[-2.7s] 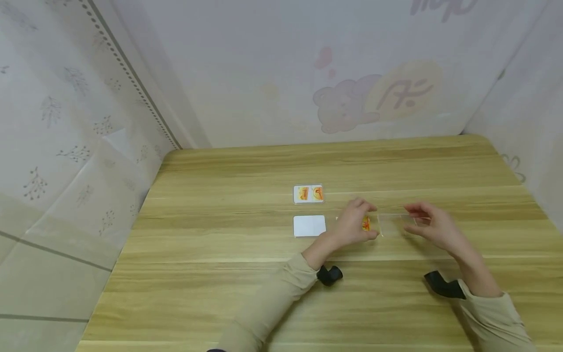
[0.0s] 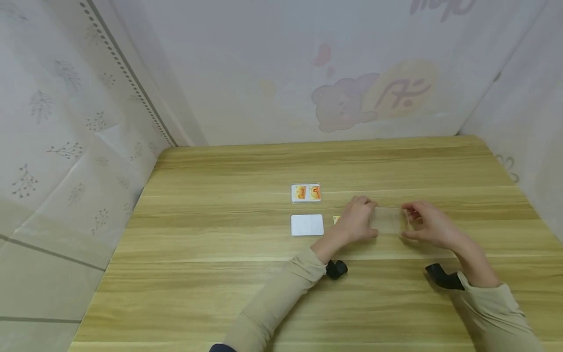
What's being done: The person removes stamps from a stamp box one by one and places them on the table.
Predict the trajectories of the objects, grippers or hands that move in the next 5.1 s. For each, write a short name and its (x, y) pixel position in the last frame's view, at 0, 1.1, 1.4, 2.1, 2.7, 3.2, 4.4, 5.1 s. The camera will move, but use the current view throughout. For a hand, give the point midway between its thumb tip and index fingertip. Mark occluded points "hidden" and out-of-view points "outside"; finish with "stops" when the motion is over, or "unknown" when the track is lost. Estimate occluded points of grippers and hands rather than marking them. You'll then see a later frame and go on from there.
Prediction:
clear plastic box lid: (388, 220) (365, 216) (359, 215) (343, 215) (332, 212) (324, 214) (308, 219) (306, 225)
left hand: (371, 218) (348, 215) (342, 214) (325, 213) (314, 213) (304, 214) (290, 220) (289, 225)
right hand: (397, 222) (374, 219) (369, 219) (351, 216) (340, 215) (330, 217) (316, 222) (313, 228)

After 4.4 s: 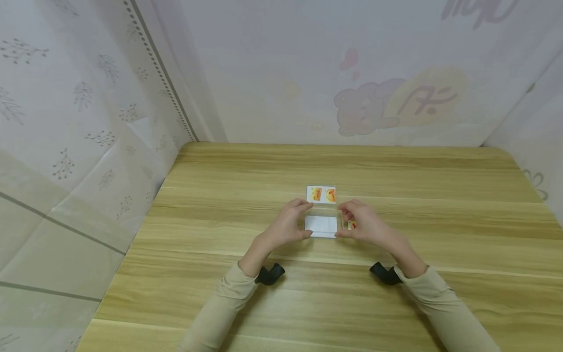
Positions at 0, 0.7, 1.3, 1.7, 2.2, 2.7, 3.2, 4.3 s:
left hand: (306, 220) (304, 225) (304, 226) (303, 227) (304, 225) (296, 205) (299, 194) (303, 194)
right hand: (331, 224) (329, 229) (327, 230) (327, 231) (326, 227) (330, 206) (329, 198) (321, 194)

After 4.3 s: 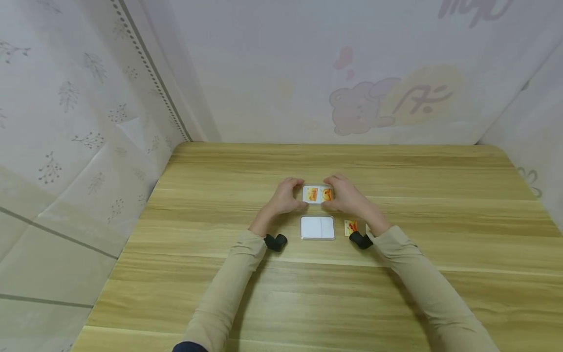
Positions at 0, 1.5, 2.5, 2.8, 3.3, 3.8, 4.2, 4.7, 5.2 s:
clear plastic box lid: (318, 195) (317, 194) (319, 192) (321, 191) (332, 192) (342, 192) (349, 192) (359, 193) (372, 196)
right hand: (317, 194) (316, 195) (324, 193) (329, 193) (337, 195) (347, 195) (354, 195) (364, 195) (376, 197)

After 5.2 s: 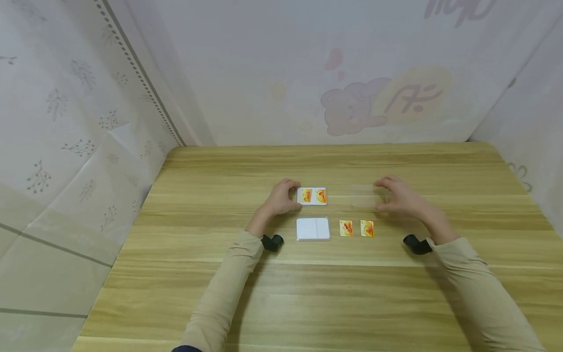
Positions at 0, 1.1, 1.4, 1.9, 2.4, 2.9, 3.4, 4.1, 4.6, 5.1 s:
clear plastic box lid: (366, 196) (386, 195) (388, 195) (391, 197) stops
right hand: (370, 197) (390, 197) (392, 197) (394, 199) (394, 199) (396, 199) (388, 194) (367, 190) (353, 190) (341, 191)

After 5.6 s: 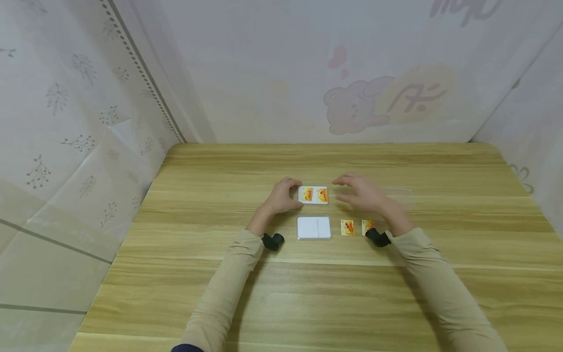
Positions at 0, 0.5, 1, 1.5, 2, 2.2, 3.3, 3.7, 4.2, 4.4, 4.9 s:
yellow and orange stamp: (322, 196) (322, 196) (322, 196) (323, 195) (322, 194) (322, 194) (324, 195) (326, 193) (334, 192) (339, 192) (348, 192)
right hand: (328, 190) (320, 191) (319, 192) (317, 194) (318, 193) (318, 192) (320, 189) (325, 187) (332, 186) (336, 186) (346, 186)

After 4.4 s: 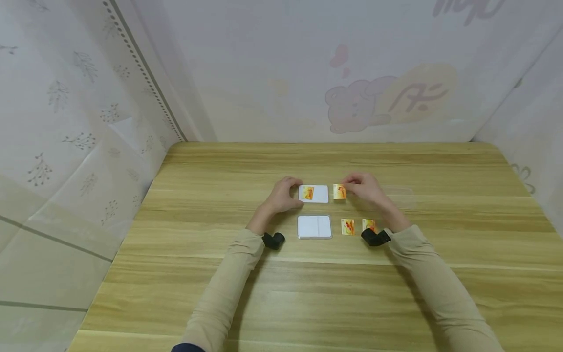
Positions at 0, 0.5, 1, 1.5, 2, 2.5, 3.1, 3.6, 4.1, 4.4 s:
yellow and orange stamp: (340, 192) (349, 191) (358, 192) (364, 195) stops
right hand: (337, 185) (347, 185) (356, 187) (363, 190) (364, 192) (363, 192) (356, 187) (338, 184) (322, 182) (315, 183)

